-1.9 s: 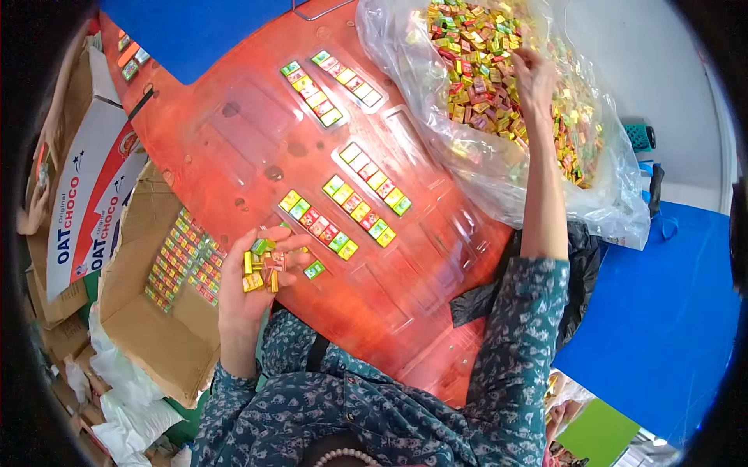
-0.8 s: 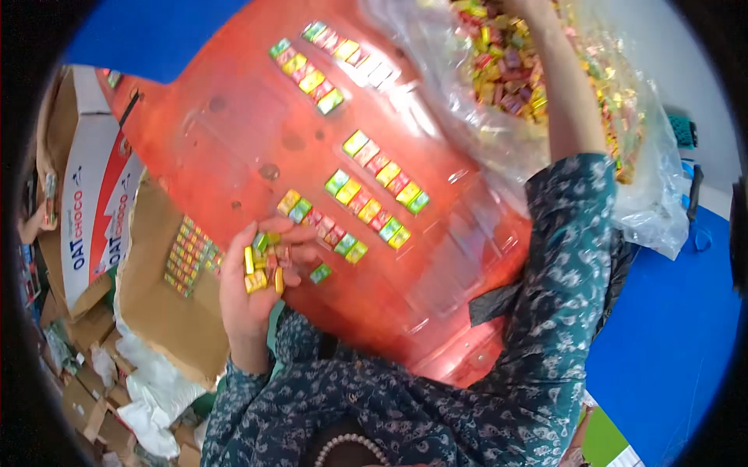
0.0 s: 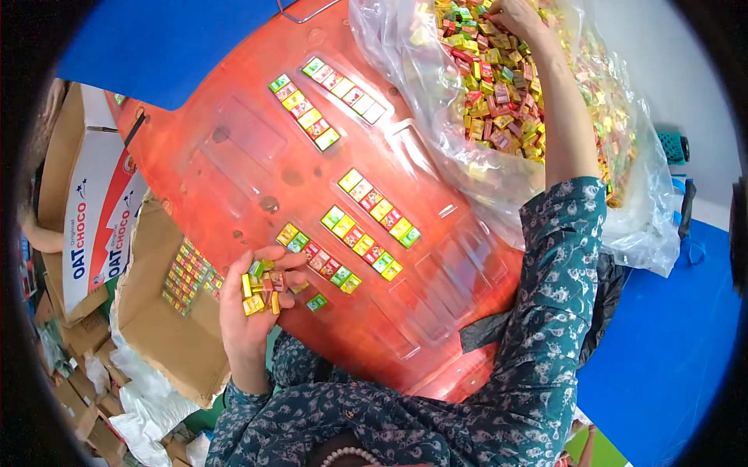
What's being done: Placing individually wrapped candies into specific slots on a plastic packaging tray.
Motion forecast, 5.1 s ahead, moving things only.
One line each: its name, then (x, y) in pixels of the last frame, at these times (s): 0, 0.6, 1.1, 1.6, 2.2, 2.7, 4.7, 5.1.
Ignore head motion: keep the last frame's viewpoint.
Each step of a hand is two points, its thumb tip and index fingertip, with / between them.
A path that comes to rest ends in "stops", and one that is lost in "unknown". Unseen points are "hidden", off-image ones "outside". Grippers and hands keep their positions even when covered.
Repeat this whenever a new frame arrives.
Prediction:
handful of wrapped candies: (262, 288) (259, 311) (244, 328) (248, 328) (251, 327) (252, 325) (244, 332) (235, 322)
red wrapped candy: hidden hidden (319, 308) (302, 305) stops
left hand: (240, 251)/(277, 250) (237, 281)/(273, 277) (224, 300)/(254, 295) (228, 302)/(258, 298) (231, 301)/(262, 296) (232, 299)/(261, 295) (222, 303)/(237, 293) (213, 298)/(237, 293)
right hand: (495, 16)/(496, 8) (440, 127)/(433, 117) (328, 321)/(324, 314) (309, 318)/(303, 311) (273, 303)/(271, 298) (275, 290)/(274, 285) (247, 334)/(242, 322) (259, 288)/(269, 274)

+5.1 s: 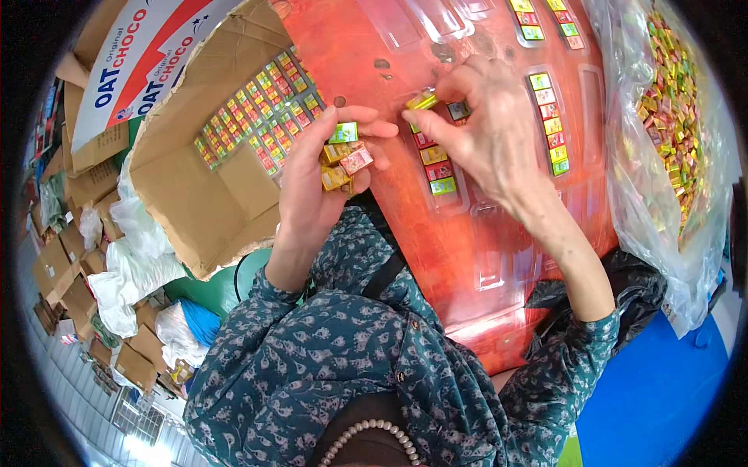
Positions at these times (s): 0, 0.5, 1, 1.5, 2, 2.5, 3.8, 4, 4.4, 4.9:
handful of wrapped candies: (345, 156) (354, 157) (380, 184) (373, 218) (381, 206) (372, 187) (351, 167) (357, 164) (359, 156) (354, 150)
yellow wrapped candy: hidden hidden hidden hidden (433, 216) (457, 185) (464, 179) stops
left hand: (324, 110)/(371, 114) (338, 108)/(380, 114) (362, 131)/(412, 147) (381, 176)/(415, 166) (367, 161)/(414, 174) (359, 147)/(406, 152) (334, 126)/(380, 124) (339, 124)/(385, 123) (341, 115)/(388, 114) (337, 108)/(381, 107)
right hand: (422, 115)/(454, 101) (433, 122)/(442, 111) (410, 175)/(420, 164) (382, 241)/(387, 221) (450, 251)/(449, 240) (469, 229)/(467, 212) (439, 169)/(432, 143) (443, 171)/(436, 141) (442, 165)/(437, 132) (442, 181)/(445, 137)

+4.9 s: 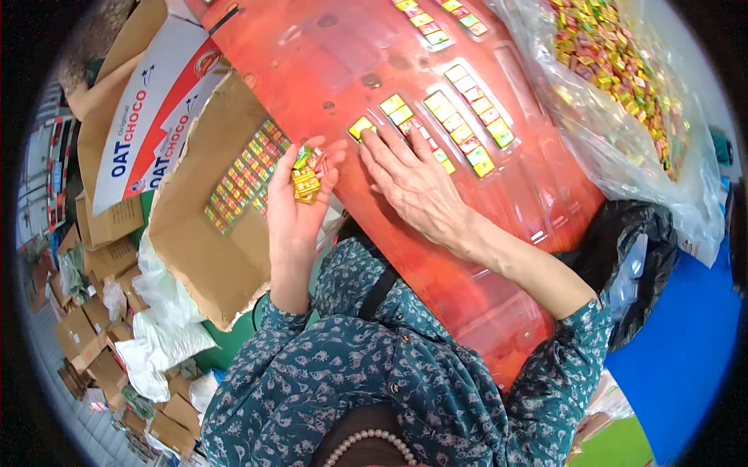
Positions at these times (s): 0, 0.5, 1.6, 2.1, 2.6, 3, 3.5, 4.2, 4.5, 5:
handful of wrapped candies: (307, 174) (363, 155) (458, 103) (468, 82) (472, 76) (509, 49) hidden hidden hidden hidden
green wrapped candy: hidden hidden (478, 89) (516, 83) hidden hidden hidden hidden hidden hidden
pink wrapped candy: hidden hidden hidden (486, 87) (513, 79) (515, 87) (516, 95) stops
left hand: (288, 147)/(319, 139) (347, 123)/(387, 113) (461, 62)/(483, 73) (472, 51)/(502, 69) (504, 53)/(507, 70) (517, 57)/(511, 54) (517, 74)/(516, 61) (516, 71)/(513, 61) (534, 54)/(535, 48) (584, 13)/(582, 7)
right hand: (381, 183)/(368, 146) (542, 121)/(536, 110) (489, 92)/(488, 79) (514, 93)/(509, 81) (541, 83)/(535, 76) (545, 99)/(534, 81) (581, 68)/(581, 58) (614, 55)/(627, 64) (614, 58)/(623, 64) (628, 73)/(631, 74)

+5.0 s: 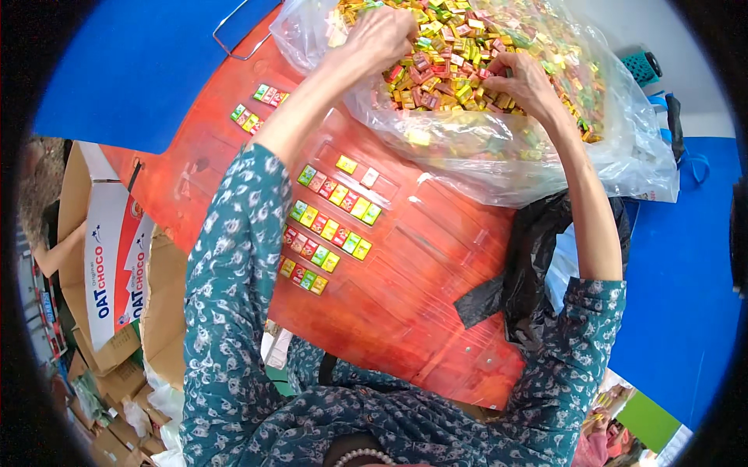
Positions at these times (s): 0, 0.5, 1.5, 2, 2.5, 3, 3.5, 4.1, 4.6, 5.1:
red wrapped candy: (496, 67) (399, 173) (339, 184) hidden hidden hidden (337, 188) stops
left hand: (405, 43)/(402, 36) (385, 50)/(385, 39) (321, 167)/(321, 158) (328, 163)/(328, 151) (326, 164)/(325, 157) (321, 161)/(318, 153) (319, 164)/(317, 155) (319, 166)/(318, 157) (312, 165)/(310, 157) (314, 167)/(312, 160)
right hand: (485, 80)/(492, 76) (421, 171)/(419, 162) (358, 184)/(356, 171) (340, 173)/(354, 164) (345, 171)/(351, 161) (346, 169)/(346, 164) (352, 175)/(354, 168) (351, 176)/(344, 164) (352, 176)/(351, 166) (334, 167)/(344, 161)

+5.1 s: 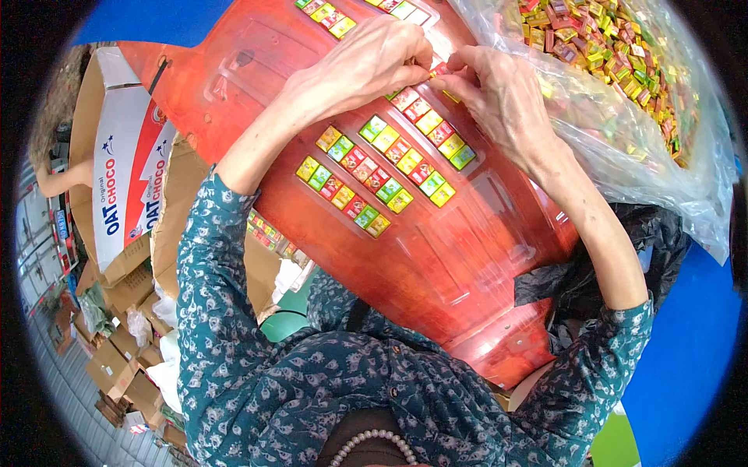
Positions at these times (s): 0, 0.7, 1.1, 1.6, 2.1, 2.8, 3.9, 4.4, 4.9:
yellow wrapped candy: (449, 91) (457, 83) (454, 80) (453, 80) (451, 84) (461, 82) (470, 85) (462, 77) (460, 76)
red wrapped candy: (469, 110) (469, 110) (469, 110) (469, 110) (469, 110) hidden (477, 96) (476, 103) (478, 106)
left hand: (418, 73)/(414, 64) (425, 70)/(423, 58) (444, 70)/(434, 55) (443, 69)/(433, 55) (444, 69)/(436, 58) (442, 69)/(434, 53) (459, 93)/(458, 76) (461, 89)/(471, 74) (458, 90)/(460, 73)
right hand: (448, 81)/(461, 78) (477, 76)/(481, 75) (462, 91)/(478, 91) (479, 94)/(481, 86) (482, 87)/(476, 75) (471, 95)/(492, 94) (480, 106)/(494, 103) (479, 112)/(492, 111) (482, 110)/(496, 116)

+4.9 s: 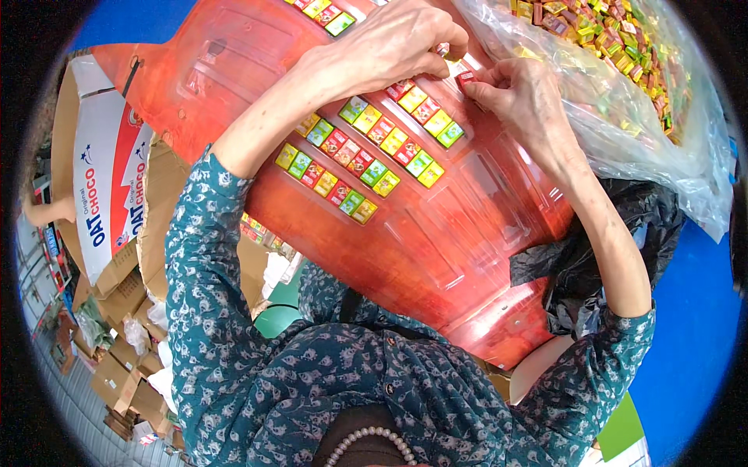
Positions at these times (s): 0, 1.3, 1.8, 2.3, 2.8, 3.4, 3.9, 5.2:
handful of wrapped candies: hidden hidden hidden (397, 24) (427, 42) (415, 60) hidden hidden
yellow wrapped candy: hidden hidden hidden hidden (456, 24) (437, 47) (482, 83) (493, 91)
left hand: (443, 64)/(444, 46) (442, 46)/(417, 34) (455, 43)/(434, 35) outside/(454, 8) outside/(496, 25) outside/(488, 25) (441, 35)/(432, 21) (472, 73)/(463, 67)
right hand: (470, 85)/(486, 91) (498, 102)/(507, 100) (502, 80)/(507, 91) (505, 78)/(486, 82) (473, 25)/(465, 4) (459, 49)/(457, 34) (489, 82)/(499, 78) (515, 97)/(521, 95)

